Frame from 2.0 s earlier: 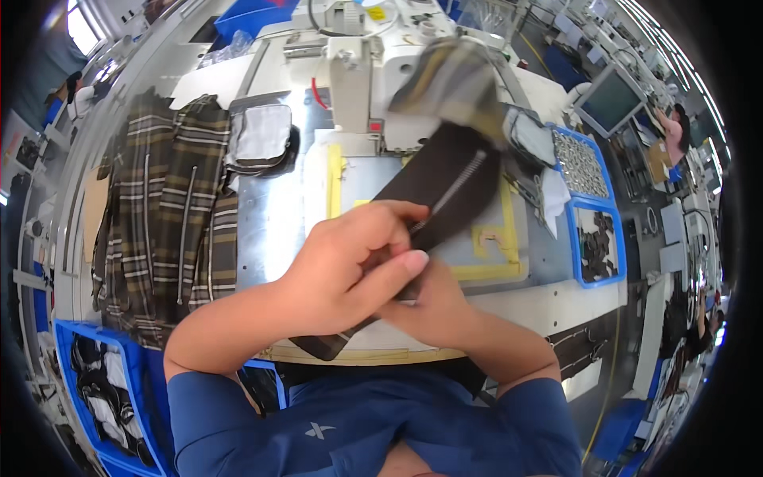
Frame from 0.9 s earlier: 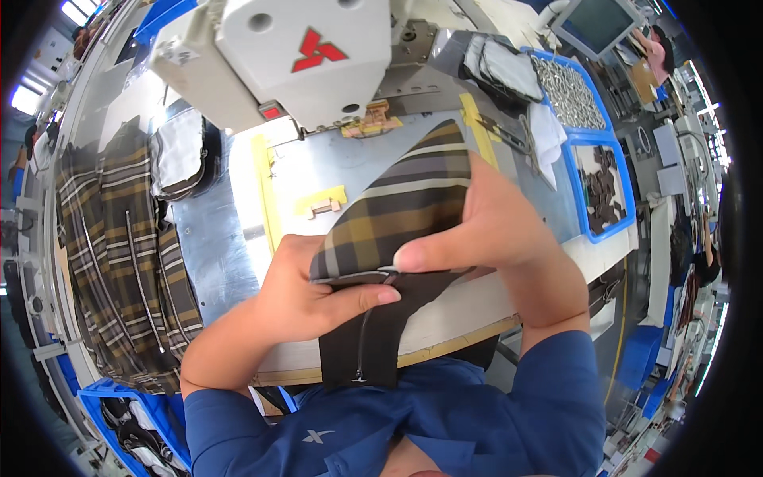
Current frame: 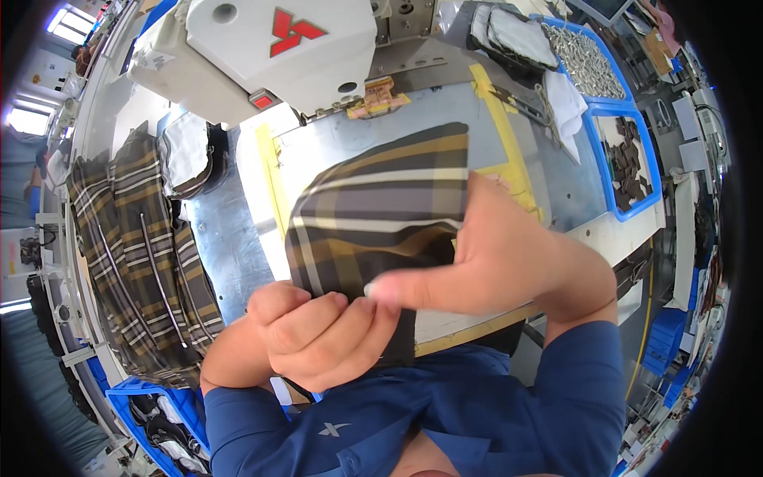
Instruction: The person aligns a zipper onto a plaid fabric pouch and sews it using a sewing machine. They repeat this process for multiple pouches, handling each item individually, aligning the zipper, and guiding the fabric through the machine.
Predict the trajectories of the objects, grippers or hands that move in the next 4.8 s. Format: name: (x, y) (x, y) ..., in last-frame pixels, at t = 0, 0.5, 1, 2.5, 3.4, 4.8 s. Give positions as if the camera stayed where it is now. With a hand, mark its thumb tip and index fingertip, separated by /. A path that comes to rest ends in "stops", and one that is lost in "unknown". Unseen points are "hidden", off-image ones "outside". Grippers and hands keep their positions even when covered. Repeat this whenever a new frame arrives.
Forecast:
dark and plaid fabric panel with zipper: (379, 250) (366, 264) (355, 268) (361, 290) (373, 302) (415, 209)
left hand: (361, 302)/(390, 312) (362, 311)/(378, 324) (343, 300)/(349, 316) (337, 319)/(331, 302) (362, 353)/(351, 311) (413, 218)/(388, 135)
right hand: (385, 281)/(366, 220) (368, 284)/(349, 219) (406, 272)/(371, 219) (410, 310)/(397, 306) (407, 315)/(396, 308) (404, 124)/(420, 120)

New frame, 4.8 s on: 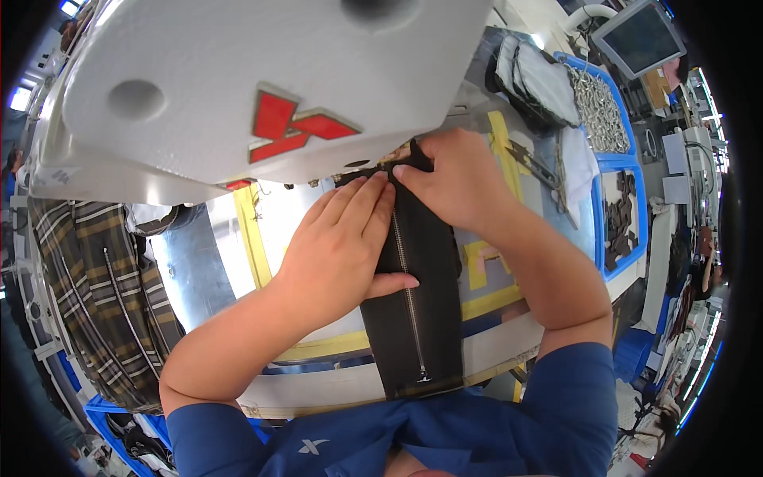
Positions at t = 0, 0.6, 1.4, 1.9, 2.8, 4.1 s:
small dark brown tab: hidden hidden hidden (609, 216) (395, 179) (387, 177)
left hand: (404, 280)/(387, 188) (402, 282)/(387, 192) (384, 277)/(377, 187) (385, 265)/(379, 185) (408, 280)/(402, 221) (403, 272)/(386, 200)
right hand: (405, 171)/(422, 165) (405, 226)/(406, 192) (446, 212)/(455, 184) (605, 227)/(612, 216) (404, 170)/(410, 170) (410, 201)/(396, 190)

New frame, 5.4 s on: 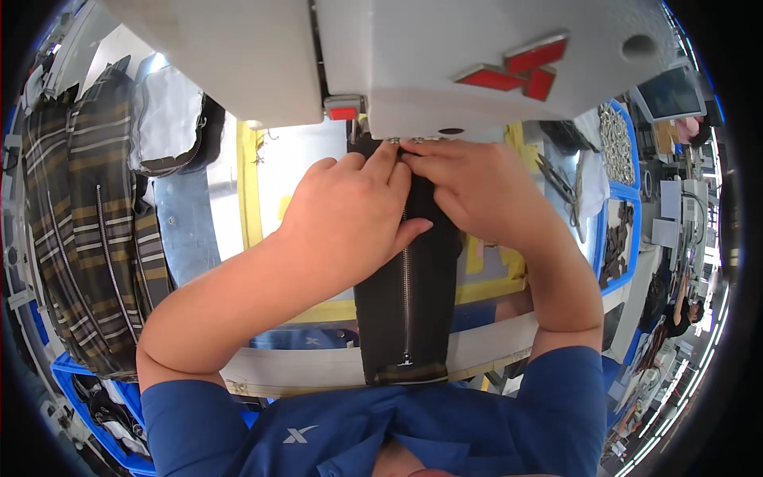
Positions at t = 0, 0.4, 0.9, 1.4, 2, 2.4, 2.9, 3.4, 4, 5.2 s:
dark and plaid fabric panel with zipper: (405, 262) (412, 259) (407, 263) (428, 257) (434, 264) (437, 264) (437, 264) (438, 265) (439, 262) (408, 262)
small dark brown tab: (399, 153) (409, 150) (400, 150) (415, 154) (434, 159) (434, 159) (432, 157) hidden hidden hidden
silver metal D-ring: hidden hidden hidden hidden (610, 152) (468, 177) (434, 170) hidden hidden (398, 145)
left hand: (411, 224)/(385, 174) (413, 228)/(390, 175) (409, 229)/(387, 171) (411, 245)/(412, 171) (420, 251)/(428, 191) (423, 254)/(431, 198) (426, 255)/(433, 179) (425, 257)/(430, 178) (427, 250)/(430, 171) (404, 214)/(388, 157)
right hand: (440, 179)/(417, 162) (450, 182)/(421, 160) (442, 187)/(414, 162) (512, 165)/(503, 141) (606, 157)/(608, 150) (480, 184)/(474, 168) (452, 173)/(446, 160) (446, 154)/(448, 148) (454, 176)/(446, 155) (419, 160)/(419, 152)

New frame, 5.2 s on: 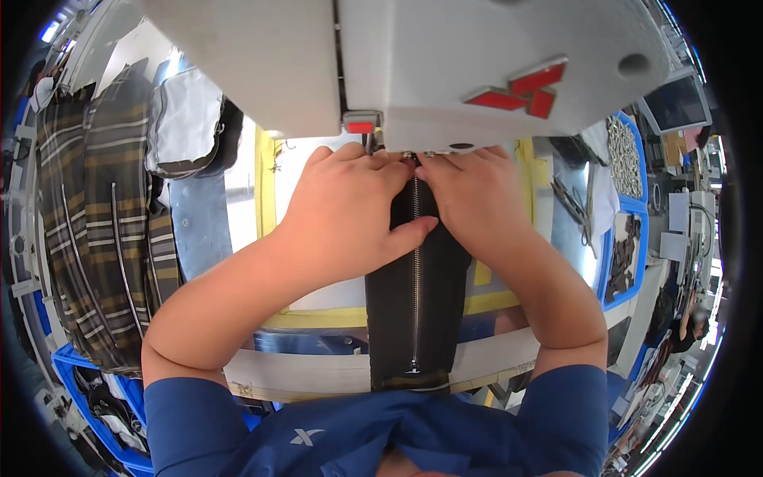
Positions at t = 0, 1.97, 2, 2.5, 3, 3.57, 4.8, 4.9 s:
dark and plaid fabric panel with zipper: (416, 272) (413, 288) (413, 288) (414, 284) (414, 283) (408, 274) (427, 344) (427, 344)
white-lined zippered pouch piece: (187, 119) (187, 119) (187, 119) (187, 119) (187, 119) (178, 119) (468, 273) (471, 274)
left hand: (414, 226)/(399, 169) (422, 278)/(401, 163) (422, 277)/(402, 162) (419, 268)/(406, 160) (418, 266)/(408, 162) (199, 166)/(191, 156) (381, 216)/(391, 204) (384, 222)/(393, 209)
right hand: (429, 173)/(429, 165) (404, 230)/(424, 159) (404, 230)/(424, 158) (403, 230)/(427, 157) (403, 231)/(425, 156) (393, 221)/(423, 151) (432, 226)/(435, 214) (433, 228)/(435, 216)

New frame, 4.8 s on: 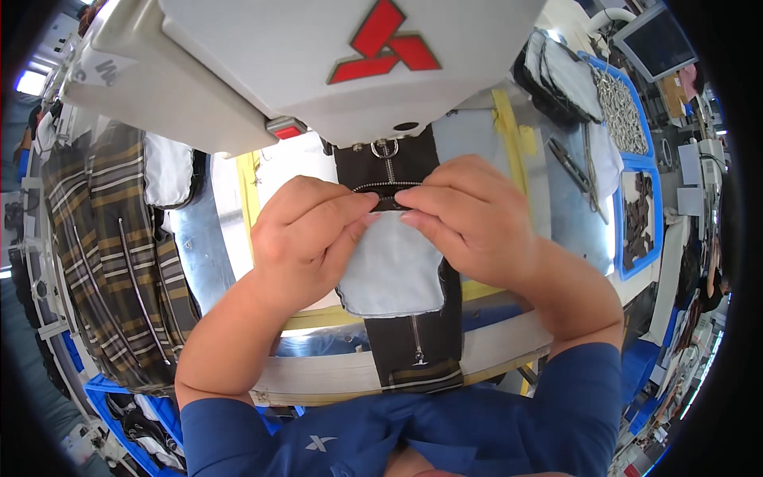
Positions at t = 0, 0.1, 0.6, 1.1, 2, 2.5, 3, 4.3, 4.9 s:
dark and plaid fabric panel with zipper: (411, 322) (411, 322) (411, 322) (411, 322) (411, 322) (411, 322) (415, 278) (425, 274) (425, 270)
white-lined zippered pouch piece: (391, 256) (396, 260) (399, 266) (400, 267) (400, 268) (395, 233) (393, 207) (399, 197) (403, 196)
left hand: (361, 212)/(366, 199) (365, 218)/(369, 203) (375, 232)/(375, 217) (377, 234)/(382, 222) (379, 227)/(378, 221) (357, 169)/(340, 170) (332, 154)/(332, 134) (346, 149)/(337, 125) (343, 157)/(335, 139)
right hand: (413, 215)/(410, 202) (415, 216)/(411, 204) (415, 228)/(407, 217) (409, 231)/(406, 219) (410, 220)/(407, 216) (398, 153)/(404, 155) (394, 133)/(414, 138) (401, 127)/(418, 126) (403, 127)/(420, 128)

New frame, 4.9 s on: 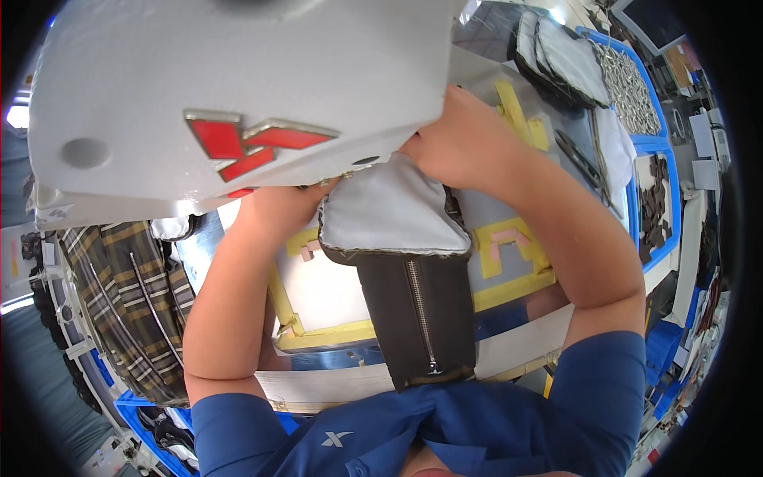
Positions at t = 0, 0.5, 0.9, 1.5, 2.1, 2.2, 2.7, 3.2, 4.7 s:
dark and plaid fabric panel with zipper: (416, 292) (419, 290) (408, 289) (408, 303) (399, 306) (399, 307) (402, 306) (392, 312) (443, 319)
white-lined zippered pouch piece: (393, 212) (398, 209) (393, 211) (415, 214) (391, 208) (391, 207) (386, 207) (370, 204) (424, 203)
left hand: (335, 172)/(326, 153) (337, 176)/(328, 155) (329, 183)/(324, 158) (395, 282)/(390, 217) (374, 282)/(372, 217) (373, 284)/(372, 220) (371, 286)/(394, 220) (361, 276)/(379, 225) (417, 268)/(414, 244)
right hand: (391, 136)/(412, 132) (397, 133)/(417, 132) (390, 135)/(409, 134) (409, 134)/(396, 124) (399, 144)/(378, 130) (396, 146)/(380, 131) (396, 150)/(392, 132) (389, 150)/(375, 134) (462, 154)/(468, 140)

